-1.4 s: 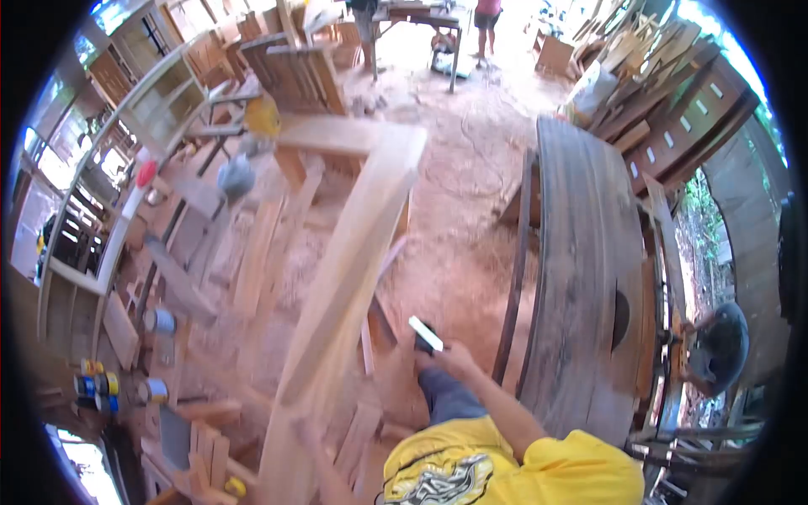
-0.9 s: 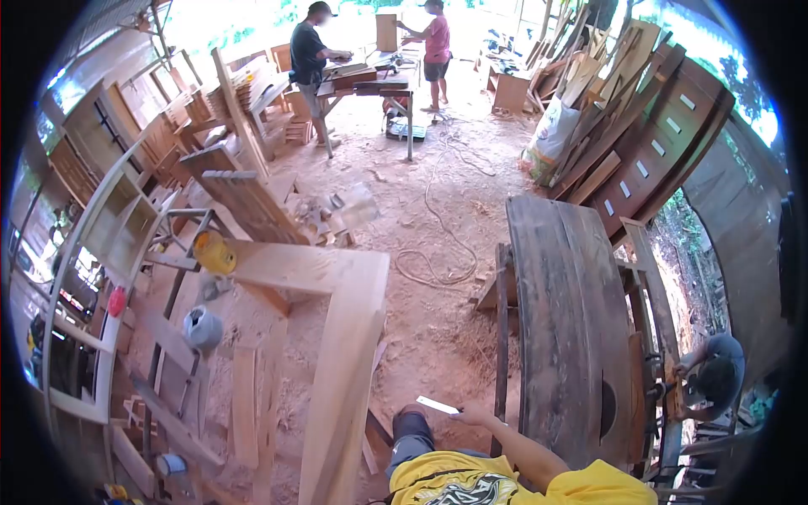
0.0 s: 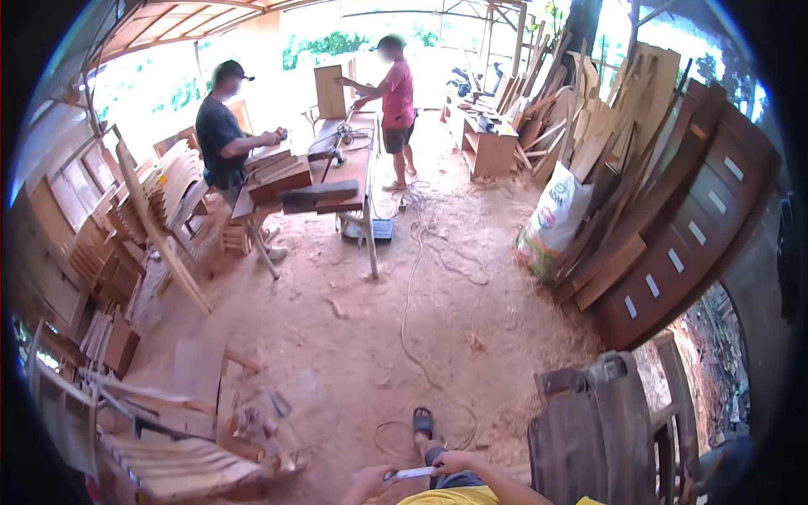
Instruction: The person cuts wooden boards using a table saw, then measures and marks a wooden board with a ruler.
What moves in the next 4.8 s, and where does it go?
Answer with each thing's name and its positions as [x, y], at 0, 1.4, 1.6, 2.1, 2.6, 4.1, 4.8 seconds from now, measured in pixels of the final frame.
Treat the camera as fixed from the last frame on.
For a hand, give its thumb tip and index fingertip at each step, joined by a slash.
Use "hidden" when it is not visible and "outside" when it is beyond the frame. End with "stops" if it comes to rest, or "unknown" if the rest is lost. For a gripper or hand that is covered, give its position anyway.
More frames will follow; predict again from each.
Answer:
metal ruler (combination square): [414, 473] [434, 131] [426, 133] [391, 109] [396, 105] [386, 91] [387, 94]
left hand: [401, 480]/[397, 470] [437, 130]/[433, 132] [432, 131]/[428, 135] [403, 105]/[399, 109] [398, 106]/[395, 111] [394, 93]/[391, 94] [393, 96]/[390, 96]
right hand: [431, 474]/[433, 469] [445, 129]/[442, 130] [436, 127]/[432, 129] [407, 103]/[405, 104] [399, 102]/[396, 104] [396, 91]/[393, 92] [394, 92]/[391, 94]

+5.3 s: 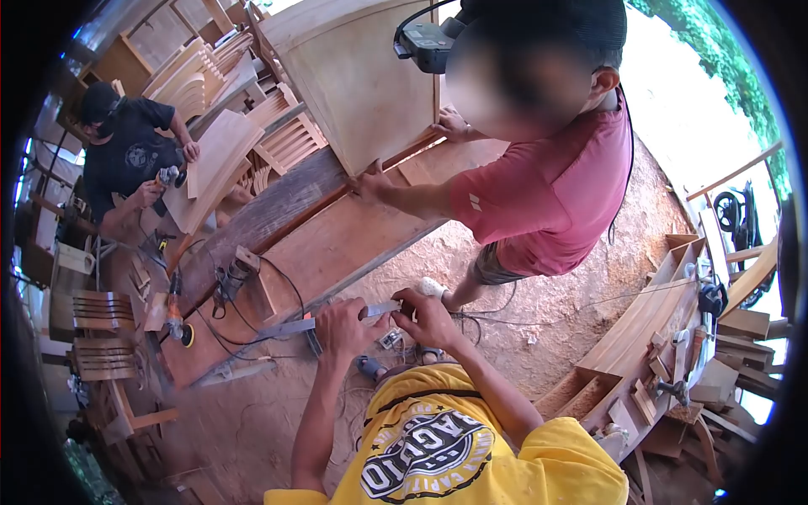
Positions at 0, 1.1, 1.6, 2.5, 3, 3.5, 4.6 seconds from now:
metal ruler (combination square): [331, 319] [329, 321] [332, 318] [331, 312] [318, 301] [361, 369] [314, 489]
left hand: [384, 315]/[361, 317] [384, 317]/[363, 317] [387, 314]/[365, 314] [388, 311]/[364, 310] [379, 301]/[356, 295] [365, 384]/[362, 385] [312, 483]/[318, 486]
right hand: [397, 316]/[397, 302] [397, 317]/[396, 303] [399, 314]/[399, 302] [400, 311]/[397, 296] [394, 304]/[392, 287] [370, 359]/[370, 353] [100, 460]/[103, 463]

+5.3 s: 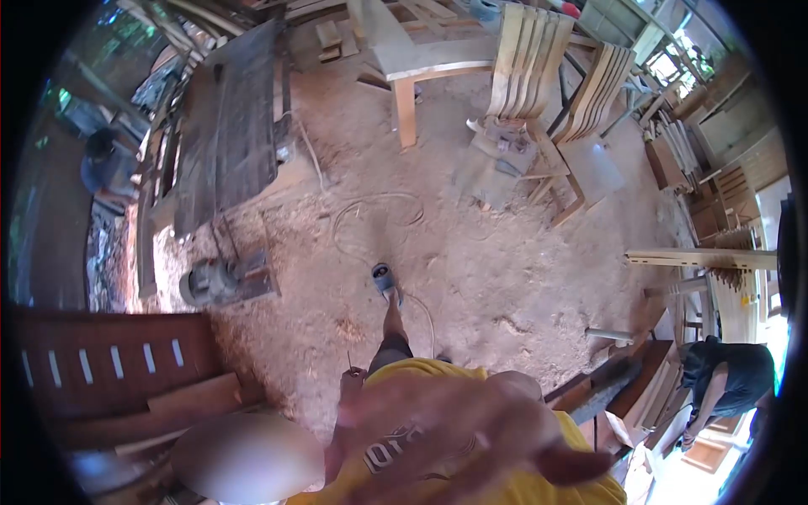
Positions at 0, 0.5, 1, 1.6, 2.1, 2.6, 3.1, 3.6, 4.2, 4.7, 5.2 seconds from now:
metal ruler (combination square): [350, 362] [316, 140] [317, 45] outside outside outside outside [246, 11] [219, 17] [178, 12] [167, 21]
left hand: [362, 367]/[361, 368] [321, 138]/[325, 148] [305, 11]/[298, 14] outside outside outside outside outside outside [272, 28]/[285, 25] [260, 30]/[278, 26]
right hand: [621, 480]/outside [361, 29]/[354, 37] [320, 46]/[326, 53] [313, 4]/[316, 5] outside outside outside [250, 11]/[254, 9] [220, 18]/[225, 16] [176, 10]/[173, 13] [167, 20]/[166, 27]

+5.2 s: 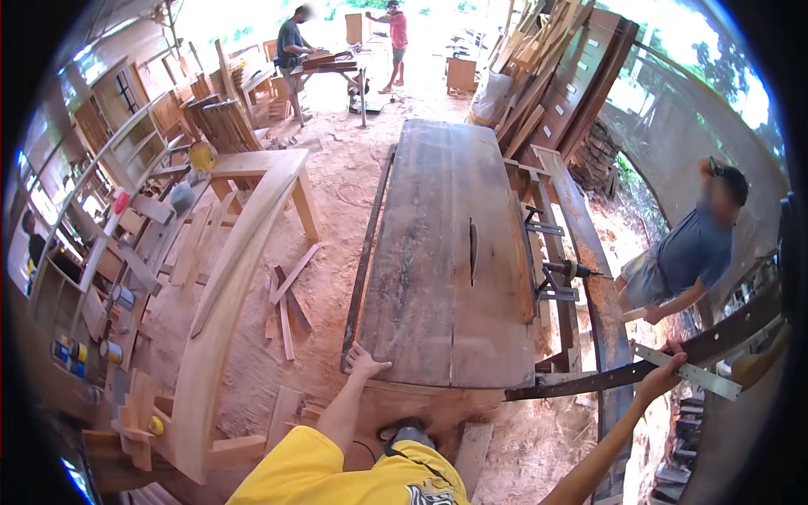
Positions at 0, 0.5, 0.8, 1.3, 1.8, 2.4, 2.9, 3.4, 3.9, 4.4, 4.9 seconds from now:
metal ruler (combination square): [684, 370] [682, 371] [672, 348] [687, 365] [684, 368] [682, 371] [683, 371] [626, 375] [372, 472] [368, 480] [362, 471]
left hand: [391, 365]/[351, 342] [393, 363]/[362, 346] [392, 363]/[352, 342] [391, 362]/[355, 342] [389, 368]/[353, 343] [388, 367]/[352, 342] [388, 368]/[350, 341] [374, 367]/[354, 351] [279, 462]/[270, 463] [295, 441]/[284, 436] [288, 443]/[275, 436]
right hand: [683, 355]/[669, 343] [683, 356]/[675, 341] [689, 342]/[690, 334] [690, 349]/[678, 338] [687, 352]/[672, 343] [687, 355]/[670, 342] [686, 352]/[670, 342] [644, 365]/[643, 362] [371, 481]/[380, 489] [366, 489]/[374, 490] [359, 481]/[369, 485]

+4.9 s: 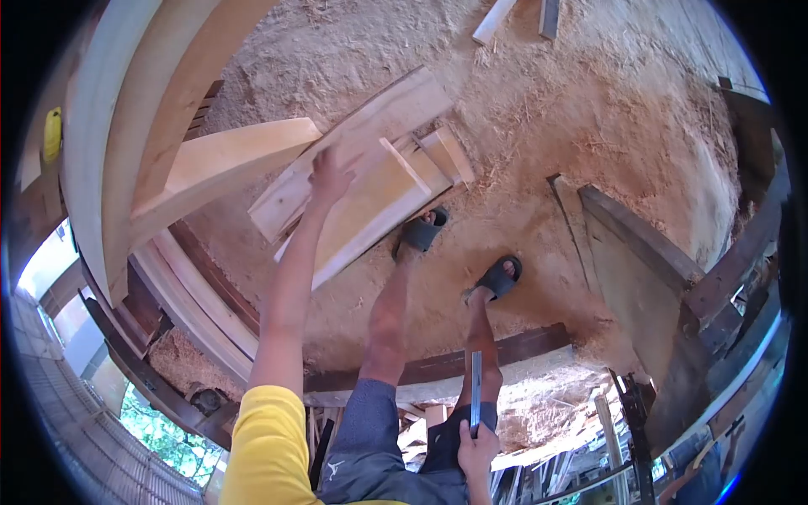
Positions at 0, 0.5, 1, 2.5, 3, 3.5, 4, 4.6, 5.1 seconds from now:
metal ruler (combination square): [476, 395] [489, 387] [512, 369] [443, 235] [516, 438] hidden hidden hidden outside
short wooden board with pale edges: [360, 211] [354, 212] [330, 183] [319, 196] stops
pale wooden board with dark streak: [425, 175] [425, 175] [425, 175] [385, 242] [435, 421] outside [672, 496] hidden hidden
left hand: [362, 187]/[345, 156] [347, 238]/[360, 244] [331, 216]/[334, 215] [333, 263]/[342, 262] [363, 385]/[380, 366] outside/[673, 462] [689, 487]/[681, 489] unknown
right hand: [462, 422]/[469, 436] [477, 416]/[485, 428] [502, 382]/[502, 395] [428, 268]/[438, 266] [478, 495]/[510, 470] outside outside [625, 498]/[651, 492] outside

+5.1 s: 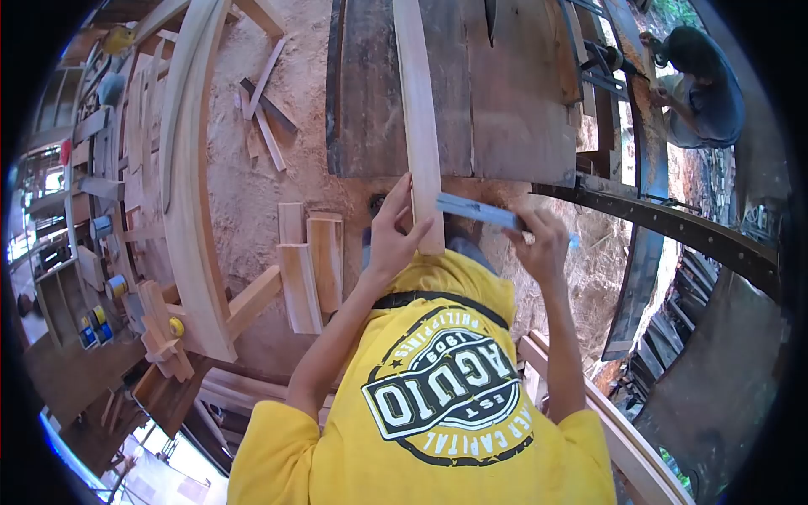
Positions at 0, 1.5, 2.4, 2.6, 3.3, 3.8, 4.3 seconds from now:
metal ruler (combination square): [505, 220] [492, 196] [483, 199] [489, 196] [493, 197] [466, 194] [489, 172]
pale wooden board with dark streak: [418, 120] [421, 128] [415, 94] [417, 96] [415, 93] [415, 93] [415, 79]
left hand: [430, 219]/[409, 175] [422, 226]/[414, 200] [417, 229]/[409, 207] [421, 229]/[411, 205] [419, 209]/[409, 202] [417, 203]/[406, 192] [420, 209]/[393, 153]
right hand: [502, 232]/[513, 210] [490, 200]/[500, 194] [490, 202]/[498, 196] [490, 201]/[503, 195] [490, 200]/[501, 196] [456, 204]/[460, 186] [453, 161]/[454, 139]

